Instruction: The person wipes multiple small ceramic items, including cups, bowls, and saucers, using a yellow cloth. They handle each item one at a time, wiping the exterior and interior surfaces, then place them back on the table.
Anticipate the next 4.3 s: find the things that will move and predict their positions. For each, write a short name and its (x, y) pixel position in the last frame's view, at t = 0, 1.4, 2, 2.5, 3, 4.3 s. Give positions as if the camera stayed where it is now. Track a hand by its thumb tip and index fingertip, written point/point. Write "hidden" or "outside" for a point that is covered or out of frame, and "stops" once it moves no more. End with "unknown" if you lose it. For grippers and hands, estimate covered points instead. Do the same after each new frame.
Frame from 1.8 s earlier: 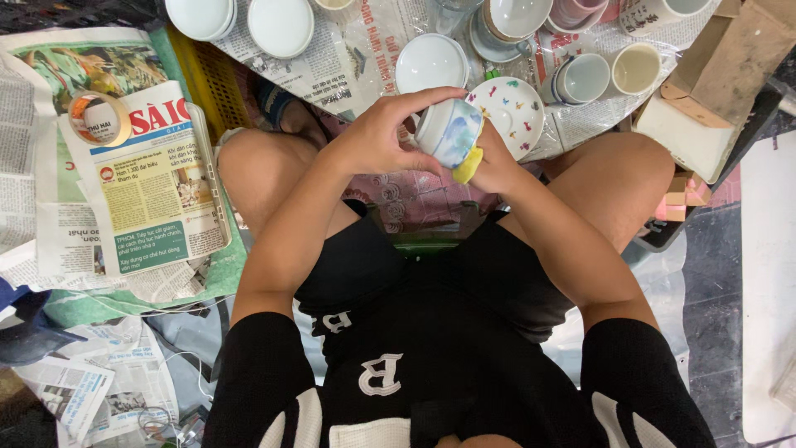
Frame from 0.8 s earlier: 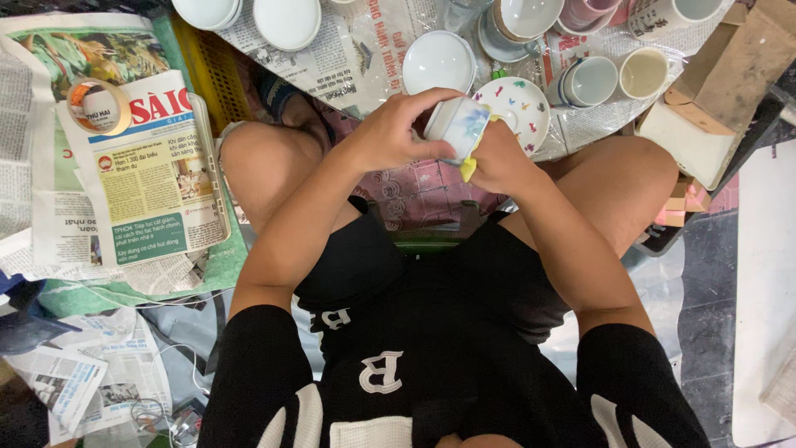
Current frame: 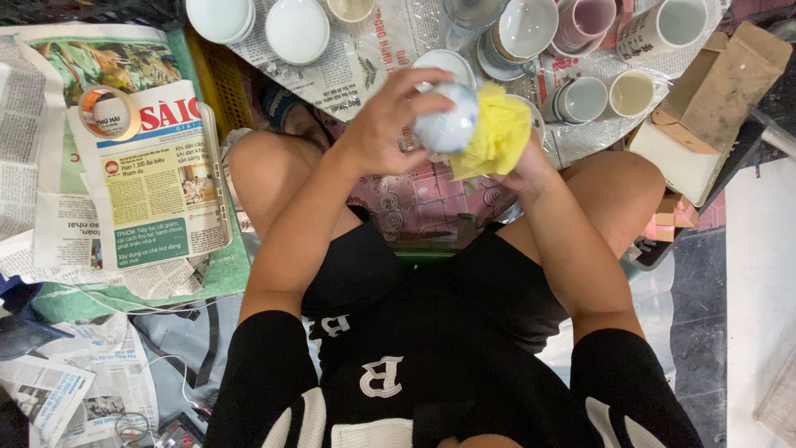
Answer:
yellow cloth: (493, 132) (448, 117) (577, 40) (551, 40) (494, 48) (467, 76)
white cup with pale blue pattern: (445, 118) hidden outside stops
white ceramic lid with blue rim: (443, 70) (443, 70) (443, 70) (439, 67) (437, 94) (451, 89)
right hand: (494, 105)/(469, 98) (498, 106)/(483, 101) (633, 57)/(623, 28) (606, 56)/(597, 35) (523, 107)/(515, 75) (450, 155)/(447, 88)

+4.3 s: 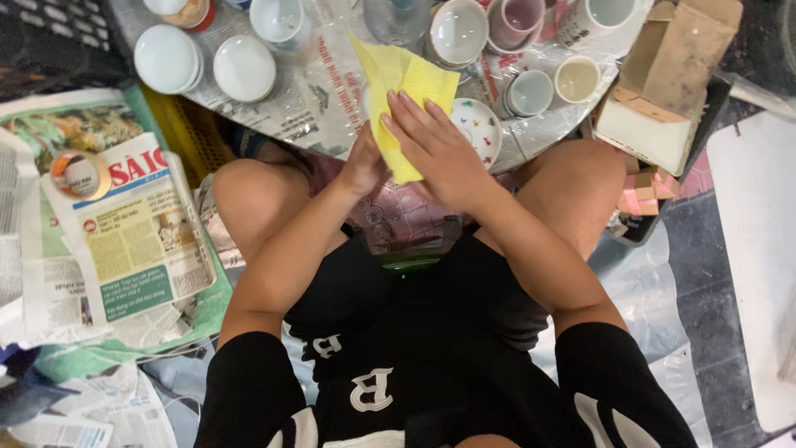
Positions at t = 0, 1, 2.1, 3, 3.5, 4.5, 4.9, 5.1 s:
yellow cloth: (404, 102) (429, 155) (410, 126) (428, 111) (402, 89) (402, 99) (395, 88) (396, 90)
white ceramic lid with blue rim: (396, 115) (391, 121) hidden (418, 110) (409, 106) (390, 98) (397, 88) (385, 84)
left hand: (373, 140)/(404, 117) (372, 141)/(367, 131) (336, 118)/(359, 86) (395, 133)/(383, 104) (380, 130)/(372, 104) (358, 107)/(388, 111) (377, 106)/(392, 121) (360, 97)/(379, 94)
right hand: (403, 178)/(386, 116) (456, 130)/(436, 112) (432, 119)/(437, 99) (442, 121)/(442, 99) (434, 130)/(430, 111) (422, 139)/(419, 127) (411, 138)/(388, 101) (401, 134)/(386, 124)

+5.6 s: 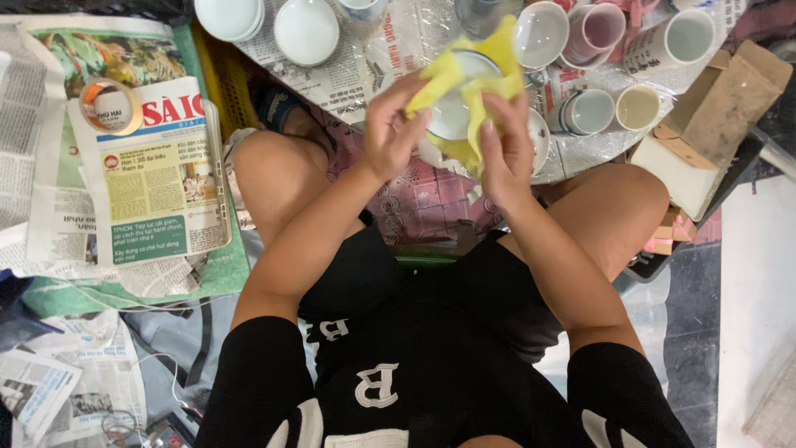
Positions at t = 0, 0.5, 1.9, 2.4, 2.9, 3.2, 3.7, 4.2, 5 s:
yellow cloth: (479, 93) (474, 114) (484, 106) (466, 107) (499, 99) (478, 125) (451, 110) (470, 109) (471, 116)
white ceramic lid with blue rim: (460, 96) (471, 117) (435, 109) hidden hidden hidden hidden (461, 104) hidden
left hand: (423, 110)/(438, 81) (456, 104)/(448, 76) (423, 117)/(427, 112) (461, 120)/(465, 103) (479, 99)/(486, 92) (453, 129)/(465, 97) (425, 119)/(426, 88) (449, 120)/(443, 90) (450, 121)/(448, 85)
right hand: (483, 125)/(490, 91) (480, 125)/(483, 99) (511, 100)/(500, 92) (470, 140)/(461, 100) (519, 111)/(530, 73) (489, 120)/(495, 104) (476, 117)/(472, 87) (478, 108)/(489, 102) (485, 114)/(489, 97)

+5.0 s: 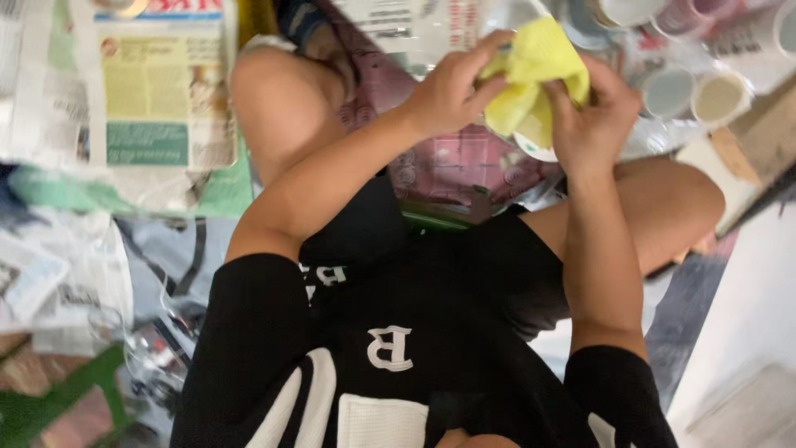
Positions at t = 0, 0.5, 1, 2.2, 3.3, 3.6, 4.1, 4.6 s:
yellow cloth: (535, 77) (521, 79) (535, 85) (603, 94) (635, 64) (647, 62) (526, 92) (487, 131)
white ceramic lid with blue rim: hidden hidden (524, 83) outside outside stops
brown cup with white interior: (510, 19) (510, 19) (510, 19) (510, 19) (510, 19) (503, 22) (503, 77) (498, 98)
left hand: (508, 79)/(517, 35) (494, 68)/(504, 43) (470, 66)/(477, 62) outside (494, 85)/outside (489, 67)/outside (491, 128)/(515, 21) (494, 111)/(505, 88)
right hand: (552, 78)/(563, 57) (548, 70)/(536, 53) (554, 72)/(546, 72) (675, 79)/(653, 46) (734, 48)/(684, 77) (749, 55)/(692, 71) (574, 108)/(577, 85) (472, 153)/(473, 119)

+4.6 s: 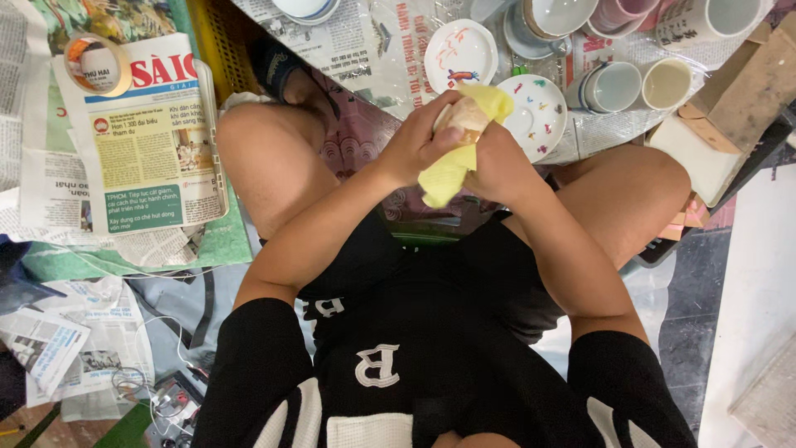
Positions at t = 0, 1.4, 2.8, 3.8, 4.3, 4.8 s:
yellow cloth: (460, 147) (500, 132) (444, 122) (467, 94) (450, 127) (480, 135)
left hand: (460, 131)/(470, 106) (469, 164)/(483, 83) (444, 107)/(472, 62) (398, 96)/(430, 43) (423, 81)/(467, 77) (433, 93)/(472, 80)
right hand: (450, 169)/(445, 138) (482, 117)/(473, 99) (466, 137)/(474, 109) (578, 113)/(579, 73) (502, 106)/(503, 99) (552, 90)/(527, 84)

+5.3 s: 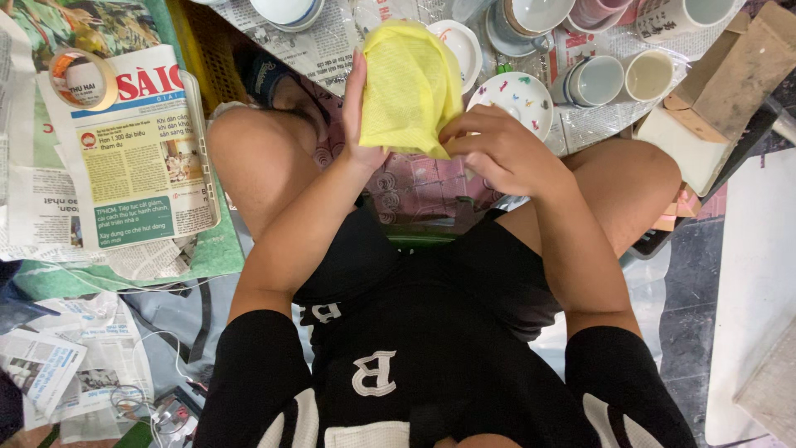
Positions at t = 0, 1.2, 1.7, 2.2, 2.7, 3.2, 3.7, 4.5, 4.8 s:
yellow cloth: (408, 90) (437, 131) (455, 153) (485, 156) (466, 161) (456, 157) (475, 153) (441, 125) (426, 114)
brown cup with white interior: hidden hidden (461, 129) (471, 129) (472, 127) (455, 154) (464, 138) (434, 91) hidden
left hand: (355, 59)/(407, 43) (407, 93)/(447, 64) (457, 149)/(469, 101) (469, 170)/(483, 122) (469, 169)/(479, 98) (458, 124)/(460, 136) (470, 173)/(471, 95) (447, 110)/(444, 65) (438, 116)/(437, 78)
right hand: (466, 152)/(450, 150) (450, 130)/(444, 107) (451, 152)/(446, 131) (475, 110)/(457, 109) (456, 140)/(450, 108) (451, 173)/(444, 149) (465, 132)/(454, 109) (521, 71)/(460, 68) (437, 116)/(433, 102)

